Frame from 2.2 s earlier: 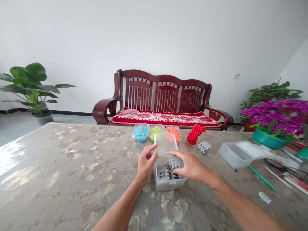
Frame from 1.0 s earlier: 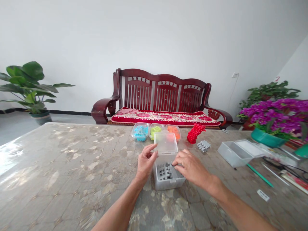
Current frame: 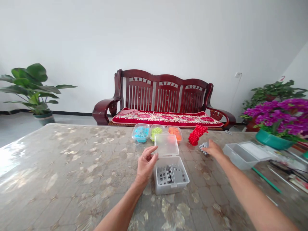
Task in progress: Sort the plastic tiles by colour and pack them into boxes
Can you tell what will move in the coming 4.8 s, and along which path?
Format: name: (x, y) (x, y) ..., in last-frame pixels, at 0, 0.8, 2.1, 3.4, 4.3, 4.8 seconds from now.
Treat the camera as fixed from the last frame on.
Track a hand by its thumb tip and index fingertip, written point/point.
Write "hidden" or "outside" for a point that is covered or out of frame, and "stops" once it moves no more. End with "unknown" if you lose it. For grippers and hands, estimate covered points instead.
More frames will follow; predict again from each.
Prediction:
stack of grey plastic tiles: (204, 147) (172, 163) (163, 172) (165, 168) (165, 164) (166, 174)
stack of grey plastic tiles: (204, 151) (204, 151) (204, 151) (204, 151) (204, 147) (192, 154)
right hand: (202, 148)/(207, 142) (175, 172)/(167, 151) (164, 176)/(157, 161) (173, 170)/(171, 172) (202, 150)/(203, 148) (190, 158)/(188, 147)

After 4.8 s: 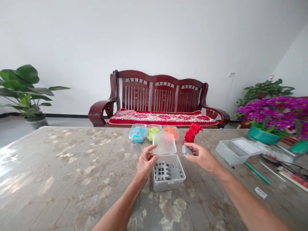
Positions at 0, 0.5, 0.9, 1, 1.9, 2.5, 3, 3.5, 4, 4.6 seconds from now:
stack of grey plastic tiles: (187, 151) (176, 159) (175, 164) (172, 162) (169, 163) (168, 160) (166, 158) (166, 161) (164, 160) (163, 159)
left hand: (159, 156)/(156, 146) (161, 160)/(158, 147) (163, 160)/(161, 148) (160, 155)/(158, 145) (156, 152)/(152, 142) (163, 160)/(155, 142) (164, 157)/(158, 143) (164, 159)/(159, 146) (157, 149)/(159, 147) (160, 152)/(159, 147)
right hand: (186, 156)/(184, 145) (178, 165)/(173, 149) (177, 170)/(170, 154) (174, 167)/(168, 150) (167, 161)/(163, 162) (173, 157)/(169, 159) (172, 158)/(168, 160) (170, 171)/(164, 168) (171, 162)/(167, 161) (167, 160)/(164, 160)

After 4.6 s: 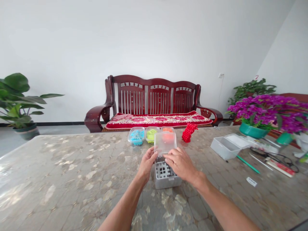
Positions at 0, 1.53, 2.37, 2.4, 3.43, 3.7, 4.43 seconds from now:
clear plastic box with hinged lid: (167, 175) (169, 180) (171, 175) (172, 174) (186, 169) (188, 168) (220, 158)
clear plastic box with hinged lid: (225, 148) (225, 148) (225, 148) (225, 148) (225, 147) (222, 147) (189, 164)
left hand: (159, 152)/(158, 147) (167, 184)/(169, 161) (165, 188)/(152, 154) (165, 188)/(152, 154) (169, 187)/(165, 154) (167, 182)/(170, 148) unknown
right hand: (166, 159)/(163, 159) (171, 161)/(167, 152) (181, 181)/(176, 151) (181, 187)/(177, 152) (222, 148)/(221, 141) (228, 150)/(224, 149) (212, 176)/(207, 176)

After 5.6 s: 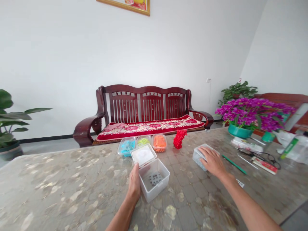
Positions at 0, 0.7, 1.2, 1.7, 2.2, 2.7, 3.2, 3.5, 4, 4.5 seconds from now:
stack of red plastic tiles: (181, 134) (181, 134) (179, 134) (178, 133) (172, 162) (174, 169) (172, 168) stops
right hand: (203, 158)/(198, 150) (180, 136)/(182, 124) (179, 138)/(180, 127) (180, 137)/(178, 129) (177, 167)/(171, 155) (181, 175)/(176, 156) (180, 171)/(174, 162) (181, 165)/(178, 161) (185, 162)/(180, 157) (157, 174)/(156, 175)

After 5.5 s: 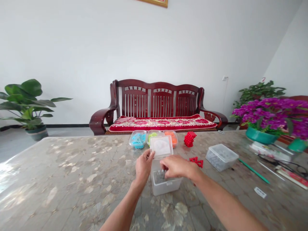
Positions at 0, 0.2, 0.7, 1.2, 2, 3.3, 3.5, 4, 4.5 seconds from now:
clear plastic box with hinged lid: (166, 178) (165, 174) (166, 173) (165, 175) (165, 174) (165, 177) (165, 177) (165, 176) (167, 171)
grey square lattice tile: (161, 174) (180, 146) (187, 152) stops
stack of red plastic tiles: (194, 161) (194, 161) (194, 161) (189, 166) (182, 163) (158, 171) stops
left hand: (154, 152)/(154, 152) (151, 151)/(148, 146) (163, 183)/(161, 168) (154, 183)/(156, 176) (155, 185)/(153, 167) (155, 185)/(155, 165) (155, 185)/(155, 165) (156, 184)/(156, 166) (156, 182)/(158, 171)
right hand: (168, 174)/(165, 171) (182, 150)/(181, 147) (195, 152)/(194, 149) (194, 172)/(190, 159) (185, 167)/(185, 163) (161, 180)/(153, 170) (161, 180)/(153, 169) (163, 175)/(157, 168) (193, 153)/(189, 150)

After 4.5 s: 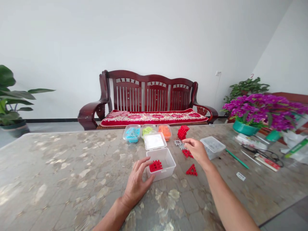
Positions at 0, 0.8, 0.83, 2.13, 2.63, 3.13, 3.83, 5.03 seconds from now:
stack of red plastic tiles: (183, 131) (183, 131) (183, 131) (181, 132) (177, 132) (164, 155) (163, 158) (159, 158)
right hand: (185, 145)/(181, 143) (189, 157)/(188, 148) (189, 157)/(188, 148) (182, 134)/(182, 128) (177, 139)/(172, 129) (169, 160)/(158, 153) (166, 165)/(158, 156) (160, 166)/(151, 152)

